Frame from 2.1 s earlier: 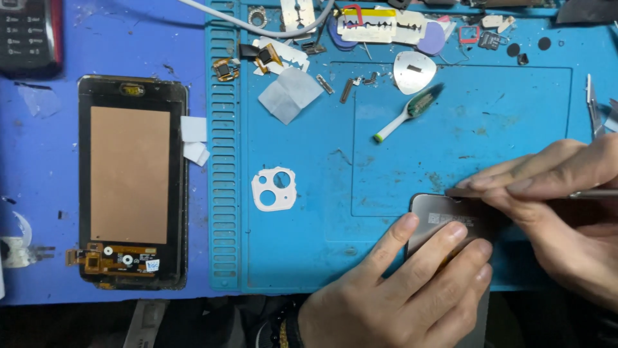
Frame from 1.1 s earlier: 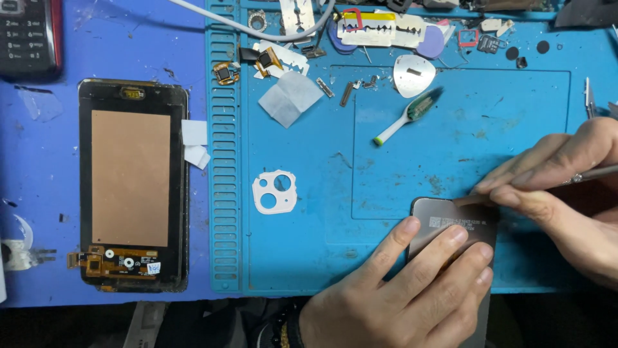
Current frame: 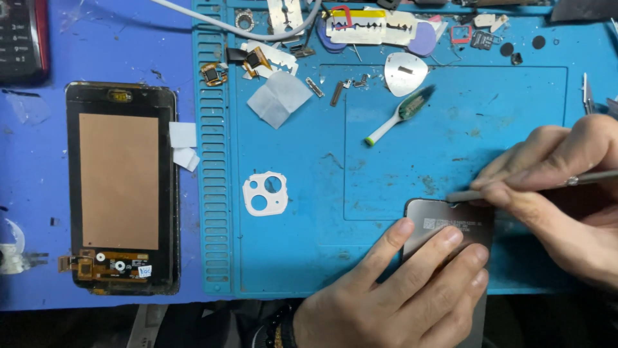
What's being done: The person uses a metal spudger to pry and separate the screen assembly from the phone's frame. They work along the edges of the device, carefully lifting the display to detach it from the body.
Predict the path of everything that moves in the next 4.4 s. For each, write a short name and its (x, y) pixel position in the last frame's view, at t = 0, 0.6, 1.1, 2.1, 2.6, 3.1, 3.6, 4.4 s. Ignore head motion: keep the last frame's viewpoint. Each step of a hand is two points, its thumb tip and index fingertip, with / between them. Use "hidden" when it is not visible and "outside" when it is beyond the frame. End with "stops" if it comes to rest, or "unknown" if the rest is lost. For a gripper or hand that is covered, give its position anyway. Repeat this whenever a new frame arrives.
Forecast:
metal spudger: (543, 185) (546, 184) (544, 189) (548, 190) (550, 196) (551, 197) (555, 193) (544, 190)
right hand: (494, 190)/(534, 183) (501, 188)/(529, 183) (497, 188)/(526, 187) (491, 183)/(533, 192) (489, 181)/(506, 211) (489, 189)/(532, 196) (494, 181)/(532, 195) (490, 182)/(476, 196)

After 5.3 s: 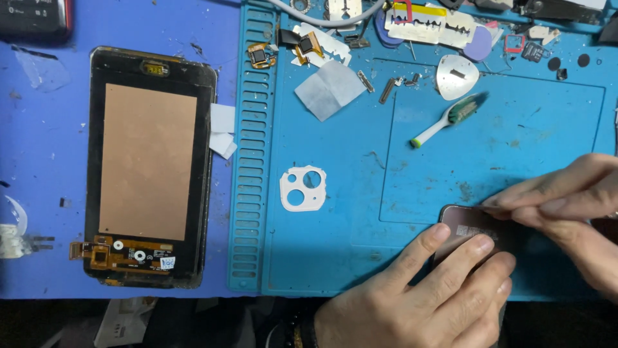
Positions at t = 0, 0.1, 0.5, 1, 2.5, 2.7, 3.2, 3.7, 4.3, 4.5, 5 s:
metal spudger: (565, 208) (555, 204) (568, 209) (561, 211) (558, 215) (563, 216) (574, 215) (564, 212) (567, 206) (552, 203) (562, 202)
left hand: (507, 302)/(497, 293) (499, 309)/(501, 288) (500, 303)/(500, 290) (497, 307)/(498, 285) (497, 310)/(504, 287) (500, 311)/(504, 287) (501, 314)/(505, 289) (497, 310)/(500, 292) (495, 308)/(503, 284) (495, 308)/(497, 294) (497, 313)/(504, 292)
right hand: (519, 202)/(522, 218) (500, 195)/(505, 220) (524, 201)/(522, 214) (503, 201)/(495, 219) (500, 216)/(528, 212) (497, 209)/(532, 220) (510, 211)/(536, 214) (503, 216)/(530, 214) (501, 206)/(537, 206) (479, 203)/(523, 211) (491, 199)/(533, 202)

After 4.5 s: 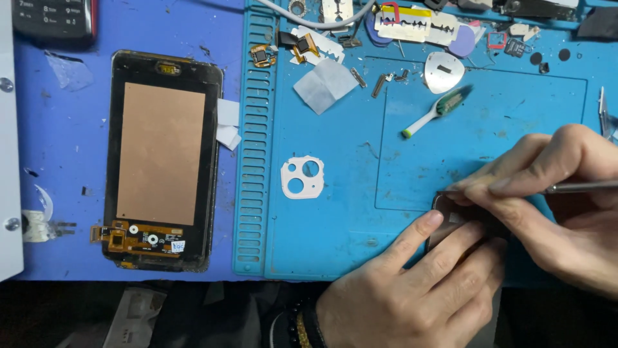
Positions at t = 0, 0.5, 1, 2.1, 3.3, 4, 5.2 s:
metal spudger: (541, 189) (548, 190) (552, 194) (534, 180) (538, 184) (524, 190) (538, 183)
right hand: (474, 192)/(514, 198) (485, 188)/(523, 190) (510, 182)/(497, 200) (470, 180)/(511, 187) (483, 182)/(527, 182) (480, 190)/(513, 189) (489, 176)/(475, 188)

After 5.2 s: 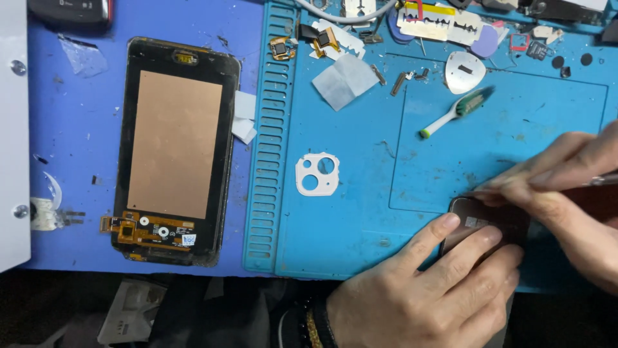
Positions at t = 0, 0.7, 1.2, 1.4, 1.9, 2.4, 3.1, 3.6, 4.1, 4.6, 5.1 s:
phone screen assembly with silver back and orange flex cable: (477, 270) outside (490, 314) (491, 270) (503, 292) (488, 281) (603, 323) outside outside outside outside
metal spudger: (564, 185) outside outside outside outside outside outside stops
left hand: (508, 293)/(514, 271) outside outside (470, 323)/(490, 311) (477, 342)/outside (500, 297)/(536, 273) (576, 332)/outside outside outside outside outside
right hand: (507, 179)/(491, 192) outside outside outside outside outside outside outside outside outside outside

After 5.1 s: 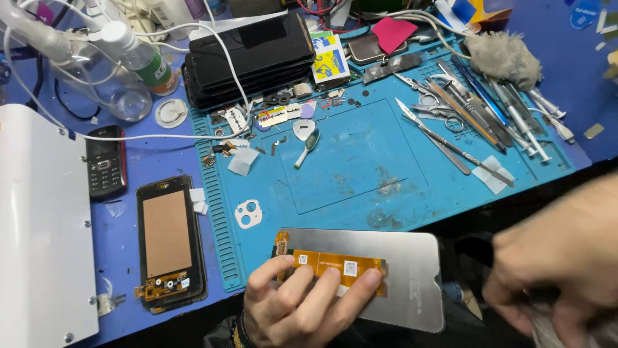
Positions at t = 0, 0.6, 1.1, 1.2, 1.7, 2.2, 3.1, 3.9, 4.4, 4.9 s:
phone screen assembly with silver back and orange flex cable: (357, 278) (352, 238) (351, 236) (352, 238) (357, 240) (352, 230) (338, 247) (344, 251) (346, 256) (345, 258)
metal spudger: (473, 160) (473, 160) (473, 160) (459, 179) (468, 173) (474, 160) (451, 199) (482, 229) (491, 232) (497, 213)
dirty gray cloth rag: (548, 326) (502, 69) (497, 119) (497, 119) (497, 119) (497, 119) (497, 119) (497, 119) (497, 119) hidden
left hand: (377, 273)/(375, 273) (361, 241)/(373, 229) (374, 265)/(363, 223) (376, 279)/(362, 224) (370, 269)/(363, 216) (378, 270)/(367, 218) (396, 238)/(391, 215) (402, 239)/(396, 218) (401, 243)/(398, 224) (403, 242)/(395, 223)
right hand: (582, 342)/(536, 331) (523, 85)/(526, 57) (440, 184)/(451, 160) (443, 179)/(455, 171) (453, 175)/(458, 164) (469, 146)/(459, 154) (427, 199)/(436, 203) (435, 215)/(435, 227) (447, 238)/(435, 227) (479, 205)/(478, 213)

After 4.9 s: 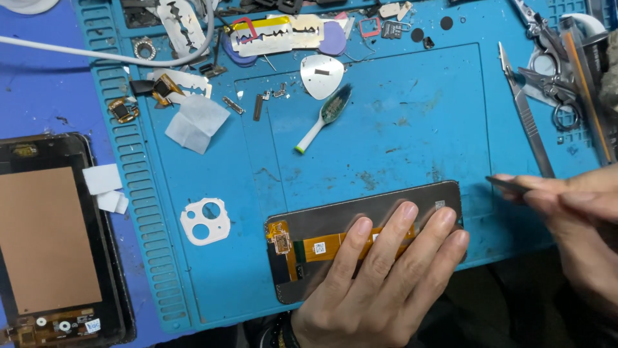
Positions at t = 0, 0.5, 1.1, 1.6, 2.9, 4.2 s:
metal spudger: (555, 201) (547, 223) (549, 236) (535, 228) (550, 234) (547, 231)
left hand: (459, 249)/(465, 229) (458, 254)/(465, 231) (454, 259)/(463, 229) stops
right hand: (544, 190)/(538, 201) (504, 214)/(501, 211) (513, 230)/(486, 199) (528, 225)/(501, 205) (512, 226)/(484, 202) (509, 225)/(483, 197)

